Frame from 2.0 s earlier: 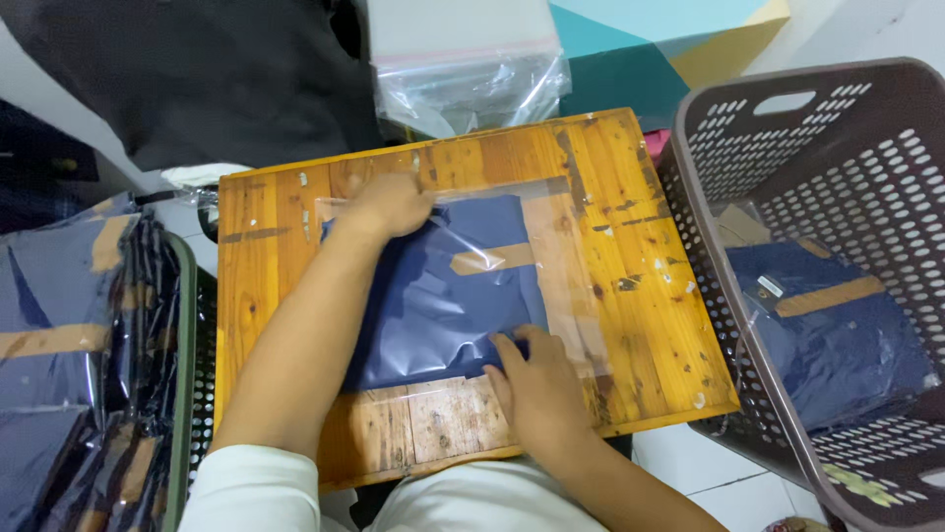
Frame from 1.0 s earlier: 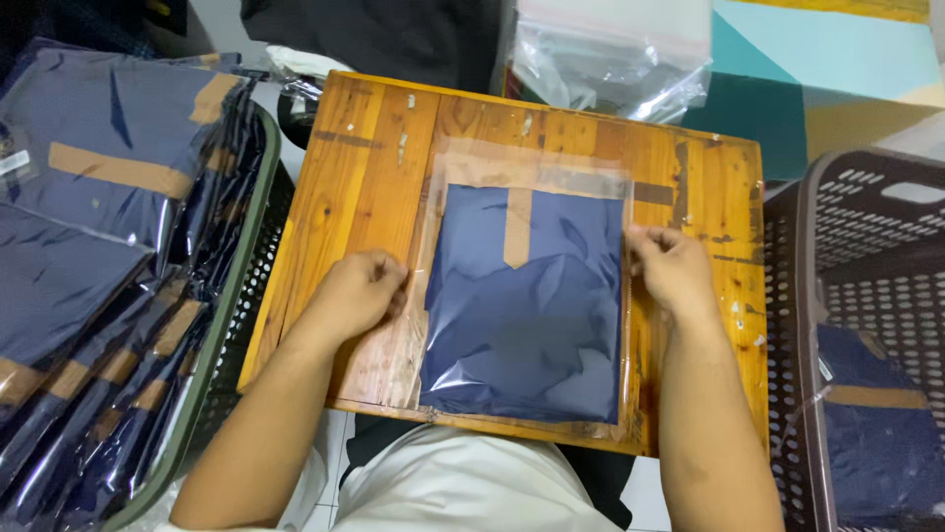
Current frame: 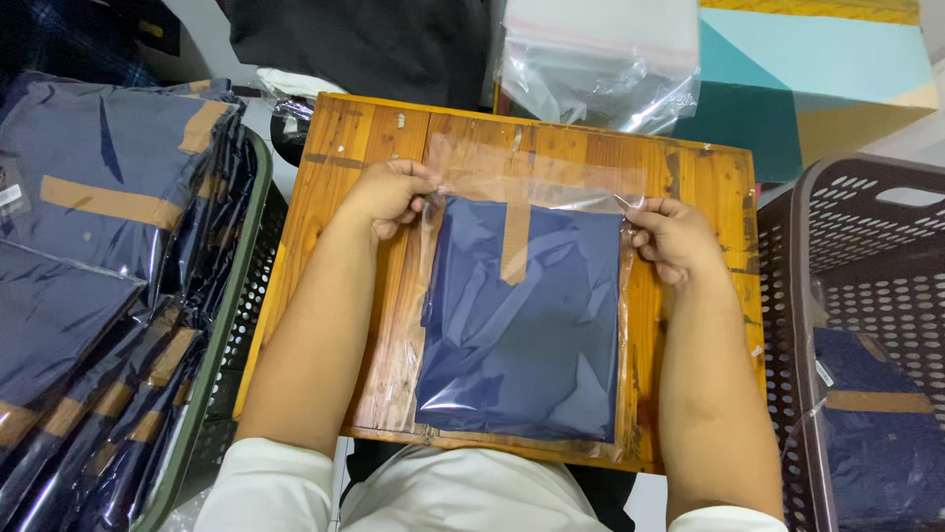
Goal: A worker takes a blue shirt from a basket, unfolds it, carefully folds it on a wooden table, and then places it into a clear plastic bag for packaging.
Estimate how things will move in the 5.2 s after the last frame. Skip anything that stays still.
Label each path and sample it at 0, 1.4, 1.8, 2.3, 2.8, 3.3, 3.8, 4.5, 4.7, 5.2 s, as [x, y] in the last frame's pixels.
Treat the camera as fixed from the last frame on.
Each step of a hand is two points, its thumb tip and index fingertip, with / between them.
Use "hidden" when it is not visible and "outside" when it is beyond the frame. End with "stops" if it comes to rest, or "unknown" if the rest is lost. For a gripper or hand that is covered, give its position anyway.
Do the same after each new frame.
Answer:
left hand: [436, 188]/[438, 183] [457, 201]/[457, 179] [470, 185]/[473, 171] [496, 180]/[507, 166] [534, 212]/[533, 210] [520, 210]/[529, 201] [506, 202]/[530, 130] [516, 196]/[511, 176] [514, 198]/[511, 176] [507, 198]/[500, 181]
right hand: [629, 219]/[634, 212] [618, 220]/[631, 171] [589, 211]/[619, 117] [559, 186]/[569, 164] [554, 191]/[551, 162] [551, 203]/[556, 173] [564, 208]/[549, 167] [584, 217]/[580, 187] [597, 214]/[594, 188] [605, 215]/[601, 193]

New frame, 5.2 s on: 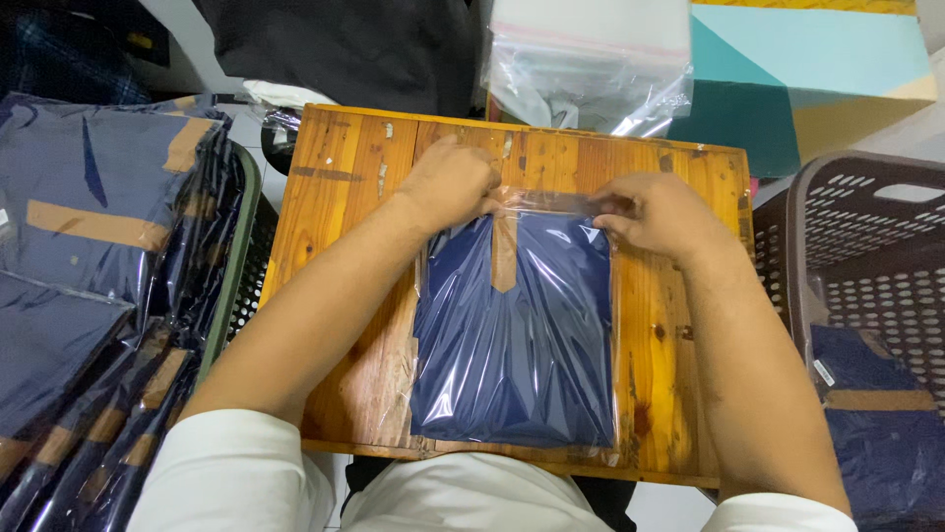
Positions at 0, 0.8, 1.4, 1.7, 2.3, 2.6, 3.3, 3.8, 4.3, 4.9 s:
left hand: [498, 207]/[491, 190] [442, 205]/[429, 134] [440, 202]/[425, 189] [433, 192]/[434, 173] [420, 163]/[423, 156] [422, 183]/[423, 175] [429, 226]/[433, 212] [438, 230]/[429, 180] [491, 220]/[504, 200] [494, 208]/[496, 218]
right hand: [598, 223]/[593, 201] [610, 224]/[613, 176] [604, 229]/[618, 179] [607, 230]/[622, 198] [617, 219]/[624, 208] [609, 230]/[621, 214] [623, 247]/[616, 239] [611, 248]/[619, 230] [614, 243]/[620, 228] [595, 228]/[605, 210]

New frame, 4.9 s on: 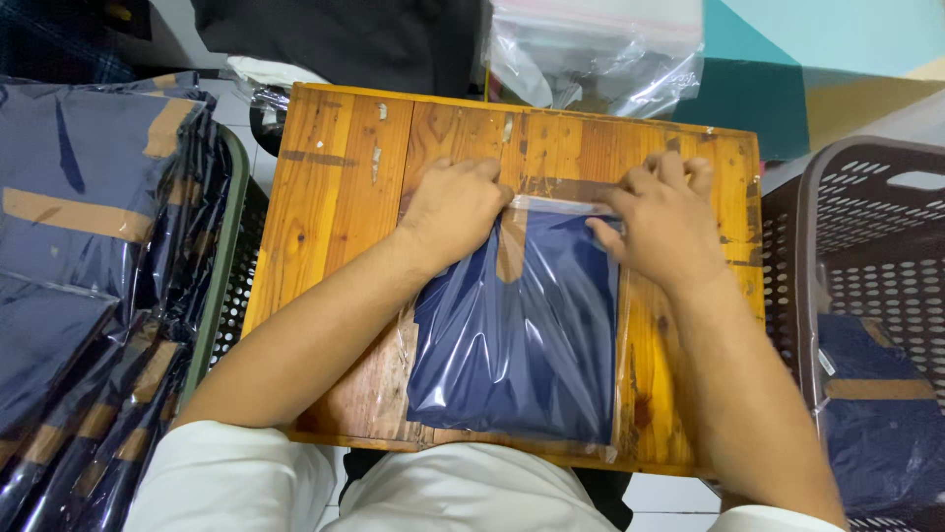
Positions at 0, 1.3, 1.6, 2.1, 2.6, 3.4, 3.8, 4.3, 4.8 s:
left hand: [493, 199]/[495, 209] [480, 198]/[483, 213] [479, 202]/[481, 214] [476, 216]/[476, 224] [454, 227]/[456, 232] [412, 259]/[420, 249] [414, 174]/[413, 174] [425, 194]/[429, 193] [516, 242]/[530, 184]
right hand: [598, 220]/[609, 202] [614, 220]/[607, 219] [616, 226]/[606, 232] [618, 237]/[610, 240] [619, 238]/[610, 244] [625, 288]/[606, 262] [662, 264]/[650, 256] [634, 235]/[635, 231] [557, 249]/[563, 191]

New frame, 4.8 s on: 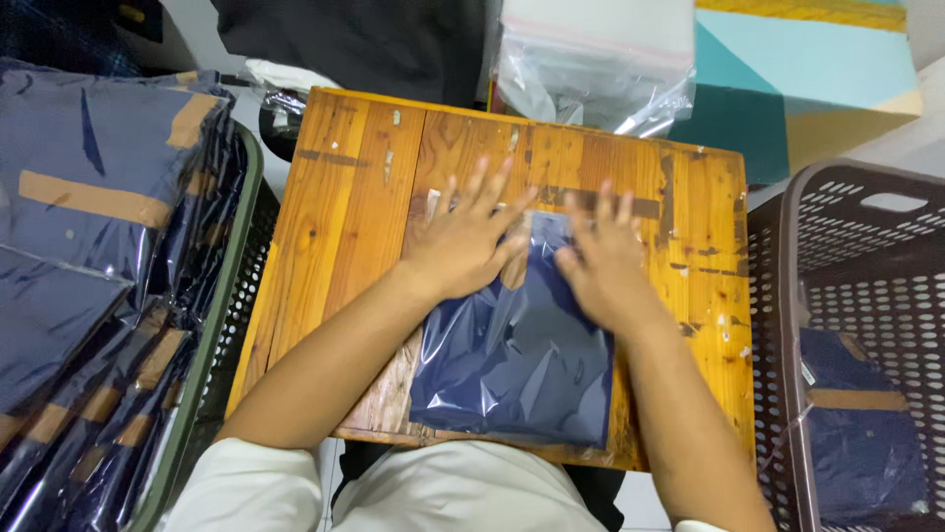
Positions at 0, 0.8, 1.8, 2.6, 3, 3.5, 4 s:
left hand: [522, 242]/[537, 188] [531, 220]/[525, 182] [528, 237]/[521, 197] [527, 241]/[524, 199] [536, 235]/[522, 195] [555, 266]/[539, 221] [551, 270]/[537, 223]
right hand: [560, 252]/[567, 197] [562, 233]/[586, 193] [547, 252]/[556, 219] [539, 263]/[554, 226] [562, 264]/[571, 222] [557, 277]/[553, 236] [554, 306]/[556, 265]

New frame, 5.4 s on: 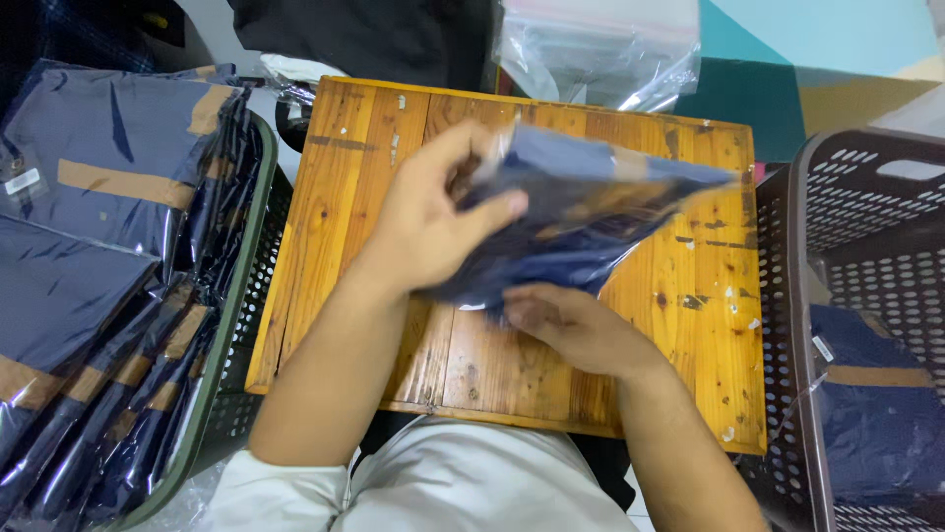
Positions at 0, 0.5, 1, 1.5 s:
folded blue shirt in clear plastic bag: [554, 222] [523, 288] [499, 288] [486, 292]
left hand: [529, 207]/[501, 183] [415, 356]/[437, 348] [406, 306]/[399, 265] [403, 309]/[380, 256]
right hand: [506, 319]/[498, 299] [612, 236]/[542, 239] [599, 288]/[608, 285] [561, 278]/[582, 217]

